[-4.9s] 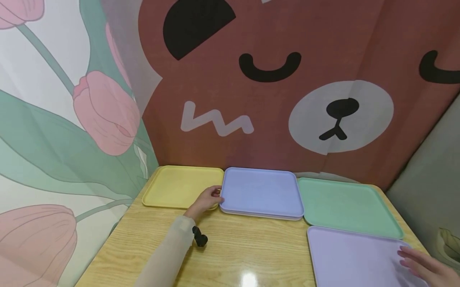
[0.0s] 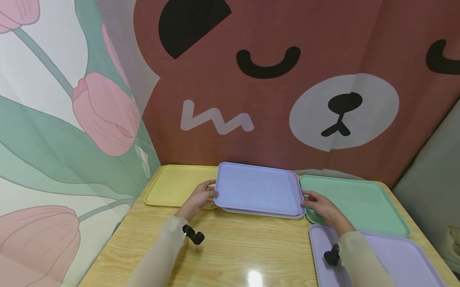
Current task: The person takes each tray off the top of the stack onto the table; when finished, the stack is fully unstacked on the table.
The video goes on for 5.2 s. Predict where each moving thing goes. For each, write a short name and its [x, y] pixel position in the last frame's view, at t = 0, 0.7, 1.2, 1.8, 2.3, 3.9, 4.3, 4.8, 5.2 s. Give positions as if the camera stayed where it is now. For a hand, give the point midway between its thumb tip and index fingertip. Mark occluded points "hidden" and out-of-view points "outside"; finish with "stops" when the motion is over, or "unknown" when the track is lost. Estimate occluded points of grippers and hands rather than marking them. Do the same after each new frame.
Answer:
blue plastic tray: [257, 188] [247, 192] [241, 197] [231, 204] [222, 209] [181, 227] [172, 233] [167, 239] [166, 241]
left hand: [220, 187] [209, 191] [203, 196] [191, 202] [181, 207] [137, 228] [125, 233] [119, 239] unknown

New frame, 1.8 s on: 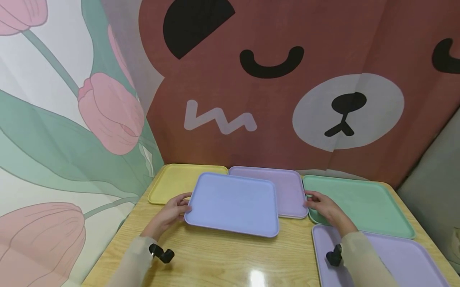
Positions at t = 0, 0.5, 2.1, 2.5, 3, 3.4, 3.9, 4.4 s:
blue plastic tray: [234, 203] [225, 209] [184, 225] [175, 231] [170, 238] [169, 239] stops
left hand: [194, 201] [184, 206] [140, 226] [129, 231] [123, 236] unknown

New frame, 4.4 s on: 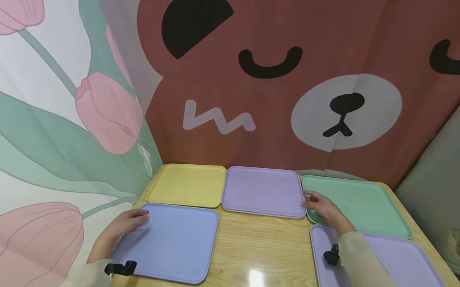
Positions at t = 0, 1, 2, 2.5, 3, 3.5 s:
lilac plastic tray: [263, 191] [263, 191] [263, 191] [263, 190] [265, 190] [270, 197]
left hand: [149, 215] [214, 187] [226, 190] stops
right hand: [304, 197] [304, 197] [305, 197] [306, 195] [306, 192] [316, 199]

